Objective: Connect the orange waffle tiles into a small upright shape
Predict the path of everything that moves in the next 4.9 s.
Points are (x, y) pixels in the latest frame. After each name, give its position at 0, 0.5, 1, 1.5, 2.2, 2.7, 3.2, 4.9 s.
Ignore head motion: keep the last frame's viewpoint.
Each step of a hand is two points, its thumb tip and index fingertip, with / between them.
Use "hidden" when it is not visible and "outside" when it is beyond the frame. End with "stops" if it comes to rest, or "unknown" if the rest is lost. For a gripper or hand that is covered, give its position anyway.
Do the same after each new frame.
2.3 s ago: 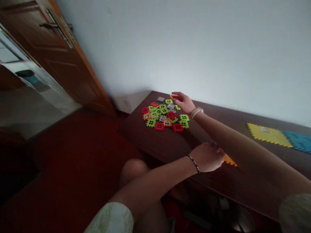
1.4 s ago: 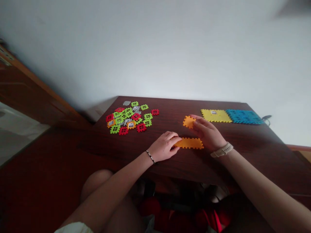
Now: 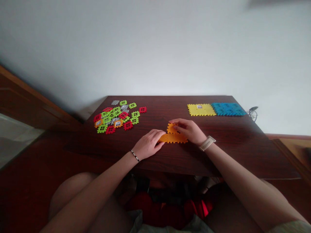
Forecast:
orange waffle tile strip: (173, 138) (173, 138) (173, 138) (172, 138) (167, 139) (163, 140) hidden (161, 143)
plain orange waffle tile: (173, 129) (172, 129) (171, 128) (171, 128) hidden hidden hidden (165, 131)
left hand: (162, 142)/(167, 135) (163, 142)/(168, 134) (163, 142)/(169, 134) (163, 142)/(169, 135) (173, 148)/(180, 137) (198, 162)/(204, 146) (180, 153)/(183, 130) (192, 171)/(204, 163)
right hand: (173, 127)/(169, 123) (173, 127)/(167, 123) (173, 130)/(166, 123) (171, 131)/(167, 124) (167, 139)/(163, 130) unknown

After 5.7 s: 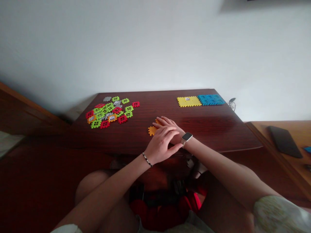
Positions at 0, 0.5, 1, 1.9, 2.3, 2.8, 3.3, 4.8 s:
orange waffle tile strip: (154, 131) (154, 131) (154, 131) (154, 132) (154, 132) (157, 132) (163, 131) (164, 128)
left hand: (182, 144)/(181, 134) (187, 139)/(186, 136) (172, 134)/(173, 128) (158, 137)/(159, 122) (157, 137)/(160, 122) (159, 135)/(161, 123) (161, 136)/(161, 124) (159, 130)/(164, 126)

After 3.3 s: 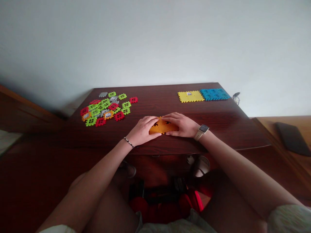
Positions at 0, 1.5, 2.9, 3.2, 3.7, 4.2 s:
orange waffle tile strip: (163, 129) (163, 125) (164, 124) (166, 124) (171, 123) (170, 122)
plain orange waffle tile: (163, 121) (161, 117) stops
left hand: (161, 134)/(161, 121) (159, 128)/(164, 123) (160, 128)/(162, 121) (167, 132)/(167, 121) stops
right hand: (166, 135)/(160, 120) (166, 127)/(160, 121) (168, 122)/(162, 115) (166, 117)/(159, 110) (110, 117)/(105, 112) (115, 122)/(107, 117)

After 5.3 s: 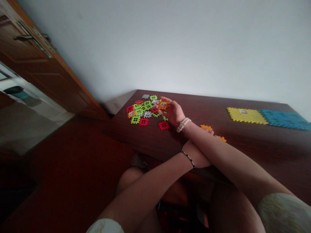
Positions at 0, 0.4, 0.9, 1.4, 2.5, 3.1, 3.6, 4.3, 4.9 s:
orange waffle tile strip: (219, 138) (220, 138) (220, 138) hidden (215, 144) (192, 136) (189, 135) stops
orange waffle tile with sticker: (163, 105) (166, 106) (171, 106) (187, 109) (215, 124) (196, 123) (192, 126) stops
left hand: (217, 152)/(218, 139) (218, 152)/(219, 140) (218, 152)/(219, 140) (221, 156)/(221, 142) (220, 156)/(219, 142) (219, 156)/(215, 144) (219, 156)/(213, 142) (218, 156)/(216, 142) (217, 156)/(211, 145)
right hand: (166, 104)/(161, 99) (169, 104)/(165, 99) (170, 104)/(169, 101) (191, 95)/(184, 109) (212, 126)/(209, 121) (198, 124)/(194, 119) (195, 126)/(190, 122) stops

